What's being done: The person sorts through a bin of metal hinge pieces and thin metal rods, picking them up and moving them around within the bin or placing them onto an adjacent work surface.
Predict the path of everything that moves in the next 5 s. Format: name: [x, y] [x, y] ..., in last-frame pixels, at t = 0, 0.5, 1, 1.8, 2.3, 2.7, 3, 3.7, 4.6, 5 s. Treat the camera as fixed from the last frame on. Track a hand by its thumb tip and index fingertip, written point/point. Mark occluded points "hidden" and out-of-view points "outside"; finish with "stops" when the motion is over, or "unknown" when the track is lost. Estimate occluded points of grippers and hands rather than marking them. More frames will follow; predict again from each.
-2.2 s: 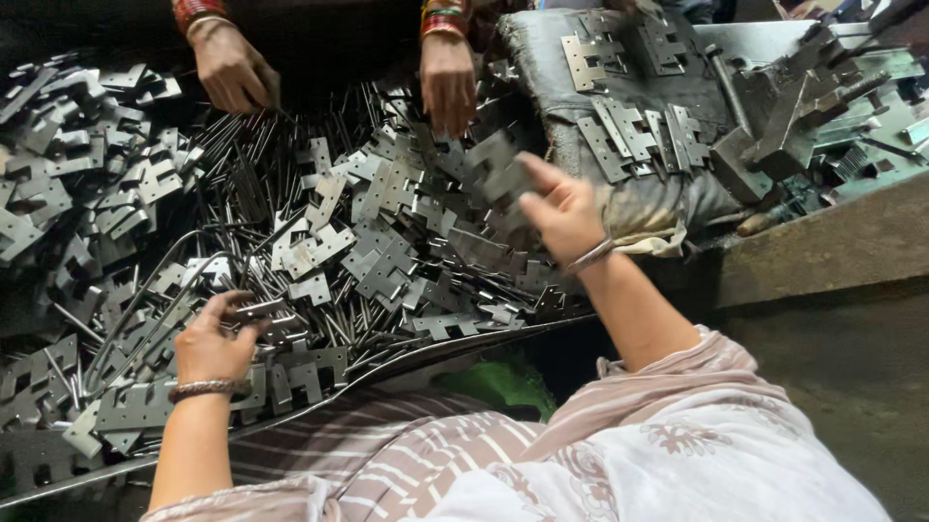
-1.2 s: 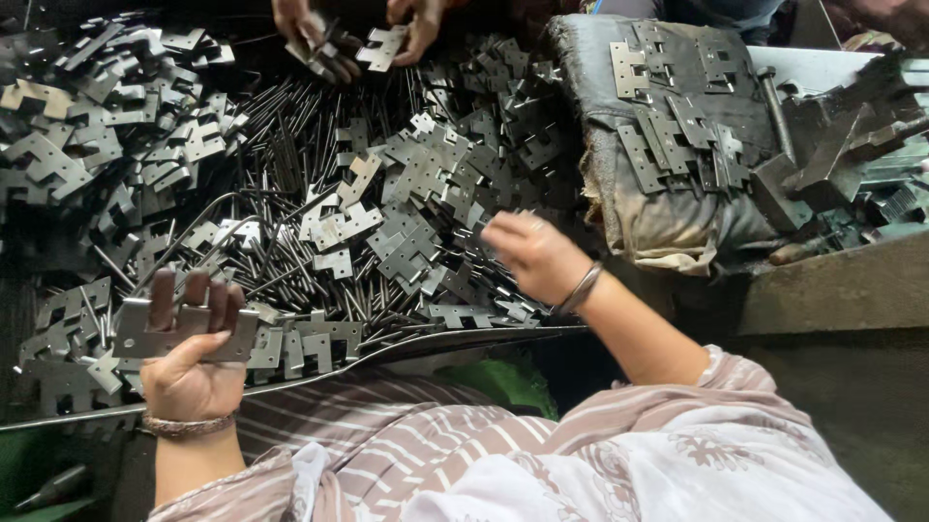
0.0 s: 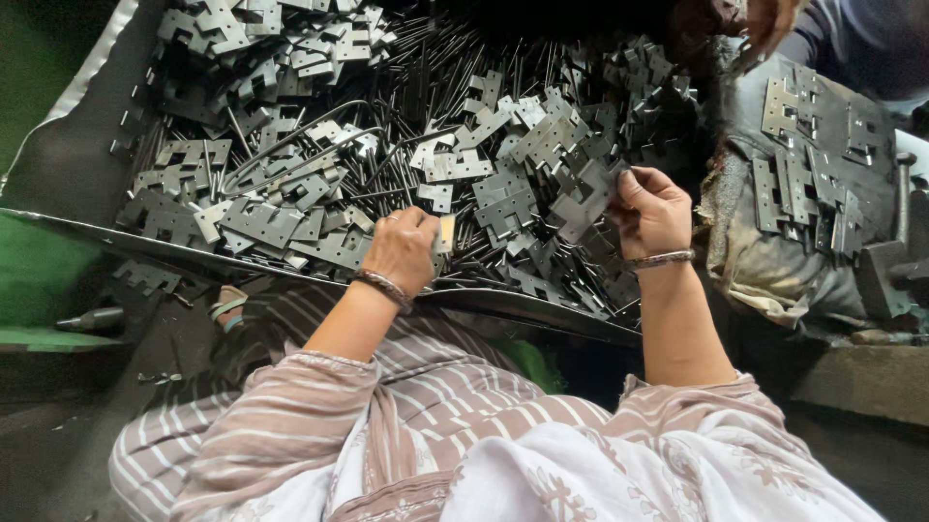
notched steel hinge leaf: [586, 200] [520, 225] [415, 266] [420, 238] [426, 261] [377, 240] [348, 208] [333, 216] [329, 221] [302, 228]
notched steel hinge leaf: [440, 235] [365, 249] [400, 266] [318, 231] [418, 265] [370, 245] [345, 211] [331, 218] [325, 226] [296, 233]
left hand: [425, 237]/[433, 231] [368, 212]/[381, 211] [397, 231]/[422, 227] [318, 201]/[331, 192] [402, 218]/[448, 236] [381, 223]/[393, 209] [365, 209]/[361, 189] [351, 211]/[337, 196] [338, 205]/[349, 204] [307, 206]/[306, 200]
right hand: [628, 171]/[624, 170] [519, 243]/[505, 220] [453, 275]/[407, 248] [451, 232]/[443, 225] [454, 239]/[429, 236] [497, 215]/[474, 178] [504, 205]/[493, 185] [389, 182]/[387, 148] [404, 201]/[401, 179] [385, 258]/[387, 215]

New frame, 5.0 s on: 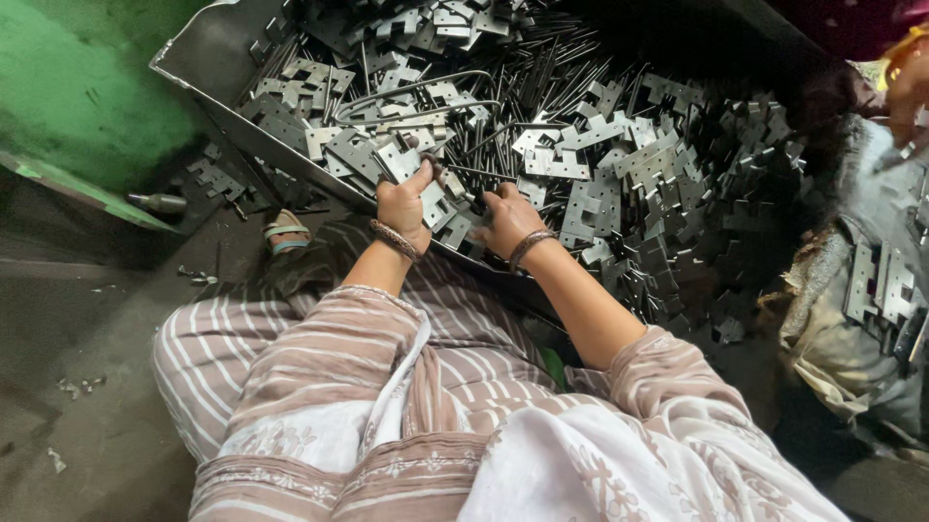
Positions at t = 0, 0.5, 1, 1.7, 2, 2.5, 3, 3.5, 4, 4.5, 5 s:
notched steel hinge leaf: [414, 181] [411, 181] [416, 183] [485, 218] hidden hidden hidden hidden hidden hidden hidden
notched steel hinge leaf: [406, 184] [404, 184] [410, 186] [481, 221] hidden hidden hidden hidden hidden hidden hidden
steel hinge piece with holes: hidden hidden [526, 222] [530, 215] [484, 213] [465, 203] [438, 194] [435, 198] [448, 203] [461, 213] [462, 220]
dark steel hinge piece: hidden hidden hidden hidden hidden hidden [596, 155] [530, 176] [460, 199] [480, 211] [483, 217]
left hand: [426, 163]/[426, 157] [418, 160]/[420, 159] [429, 160]/[433, 160] [477, 177]/[505, 190] [456, 177]/[497, 188] [475, 193]/[482, 183] [429, 156]/[461, 164] [393, 160]/[442, 167] [436, 176]/[466, 186] [466, 186]/[478, 188] [466, 190]/[486, 199]
right hand: [471, 235]/[485, 196] [465, 252]/[483, 218] [548, 230]/[538, 212] [562, 201]/[545, 187] [509, 246]/[495, 223] [589, 221]/[552, 203] [584, 167]/[587, 147] [496, 174]/[480, 162] [457, 226]/[470, 195] [481, 248]/[486, 197] [490, 255]/[491, 206]

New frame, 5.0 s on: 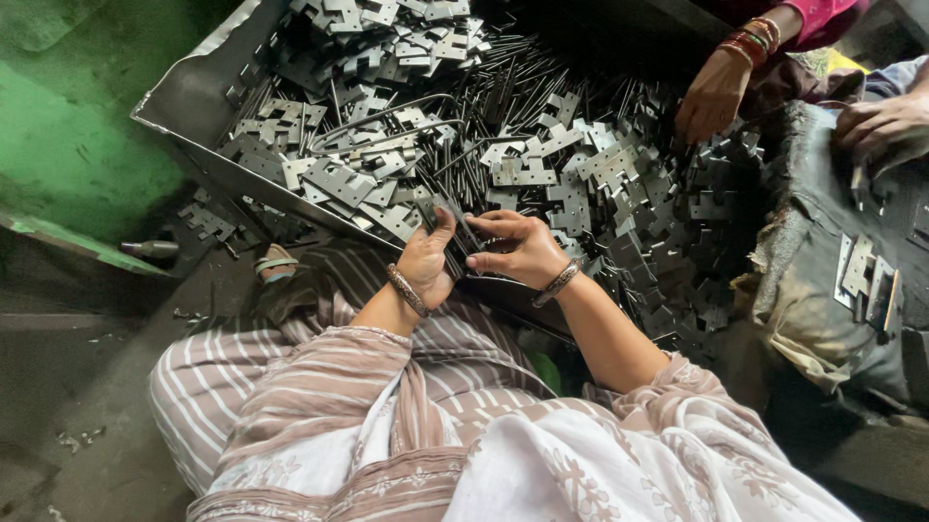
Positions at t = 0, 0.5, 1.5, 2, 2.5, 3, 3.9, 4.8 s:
steel hinge piece with holes: [441, 236] [438, 236] [440, 234] [403, 203] hidden hidden [422, 199] [423, 197]
dark steel hinge piece: [462, 232] [458, 238] [500, 203] [536, 237] [547, 245] [564, 243] [579, 230] [580, 229]
left hand: [442, 208]/[462, 215] [438, 215]/[449, 215] [456, 229]/[463, 214] [423, 198]/[425, 187] [420, 221]/[427, 190] [423, 223]/[433, 188] [405, 220]/[420, 177] [405, 216]/[421, 175]
right hand: [471, 267]/[468, 220] [463, 265]/[458, 224] [490, 231]/[489, 189] [542, 262]/[539, 224] [545, 263]/[555, 233] [554, 263]/[566, 232] [561, 256]/[568, 221] [562, 256]/[570, 219]

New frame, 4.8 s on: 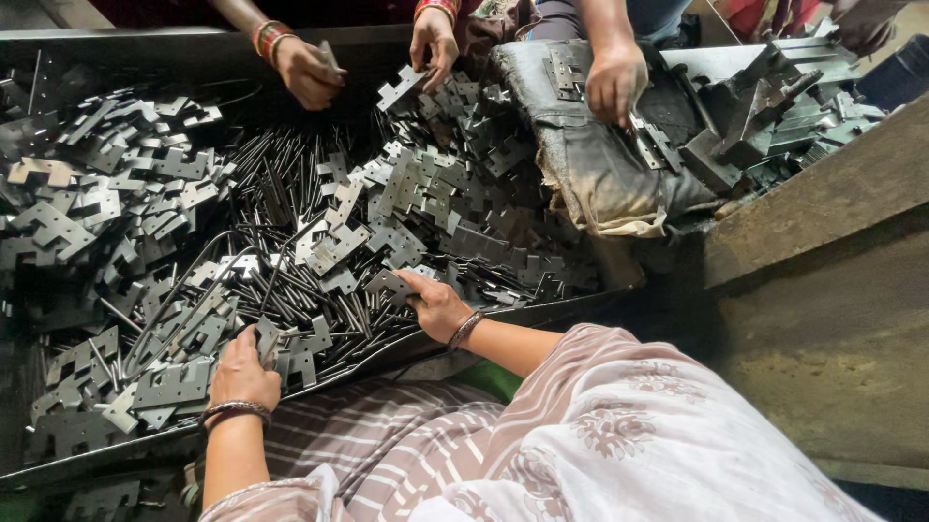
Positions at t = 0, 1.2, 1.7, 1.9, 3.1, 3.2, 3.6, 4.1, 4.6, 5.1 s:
steel hinge piece with holes: [266, 342] [265, 342] [263, 342] [264, 343] [289, 354] [326, 340] [351, 336] [368, 329] [442, 256] [650, 125]
dark steel hinge piece: [392, 286] [391, 287] [388, 286] [388, 287] [653, 147] stops
left hand: [261, 371]/[249, 326] [262, 375]/[248, 328] [259, 374]/[246, 329] [260, 376]/[247, 329] [264, 346]/[283, 331] [308, 334]/[328, 319] [335, 317]/[372, 306] [367, 313]/[384, 307] [351, 319]/[369, 297] [339, 314]/[347, 305]
right hand: [414, 301]/[394, 269] [413, 301]/[394, 269] [412, 301]/[392, 270] [412, 302]/[393, 270] [532, 158]/[538, 146] [459, 224]/[454, 208] [379, 354]/[365, 318] [399, 334]/[384, 311] [463, 248]/[442, 235] [635, 140]/[642, 119]

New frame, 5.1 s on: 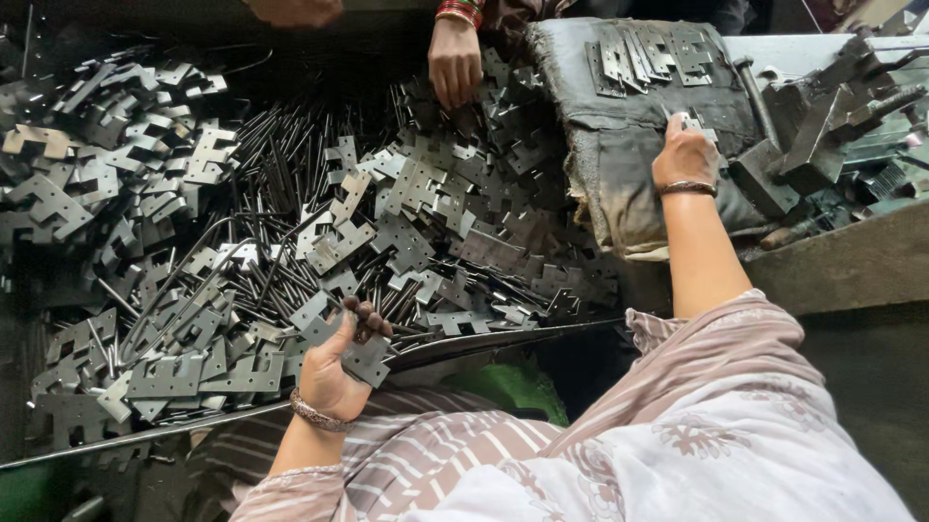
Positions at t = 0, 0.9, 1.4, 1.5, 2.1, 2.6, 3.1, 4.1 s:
steel hinge piece with holes: [688, 128] [672, 145] [672, 145] [672, 145] [672, 145] [672, 145] hidden hidden
steel hinge with pin: [343, 339] [647, 145] [612, 152] stops
tarnished steel hinge: hidden hidden hidden hidden [318, 248] [406, 227] [391, 268] [366, 289]
left hand: [342, 312]/[351, 302] [360, 327]/[346, 298] [304, 324]/[257, 291] [315, 324]/[282, 291] [322, 376]/[313, 327] [217, 315]/[220, 297] [351, 331]/[349, 312] [344, 293]/[345, 281]
right hand: [670, 143]/[680, 120] [578, 153]/[585, 146] [552, 173]/[563, 162] [487, 225]/[486, 202] [359, 248]/[319, 232] [398, 206]/[392, 201] [383, 262]/[366, 235] [380, 297]/[353, 256]

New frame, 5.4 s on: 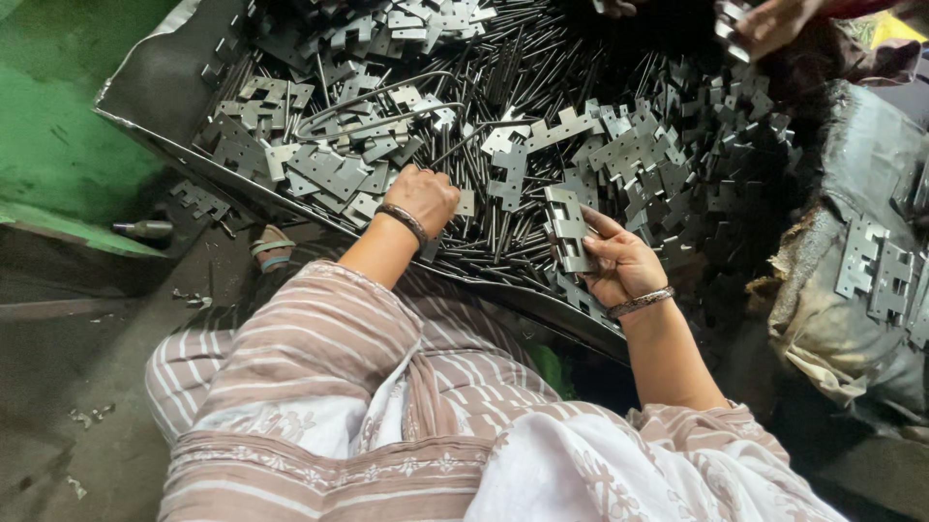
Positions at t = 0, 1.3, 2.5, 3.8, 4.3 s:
tarnished steel hinge: [570, 229] [571, 220] [882, 253] [903, 249] [903, 249]
grey steel hinge: hidden [546, 223] [375, 196] [859, 261] [859, 261]
left hand: [445, 205]/[441, 204] [492, 178]/[473, 146] [422, 167]/[432, 158] [447, 196]/[450, 185] [450, 208]/[450, 194]
right hand: [589, 241]/[577, 209] [605, 235]/[597, 203] [879, 242]/[885, 233] outside outside

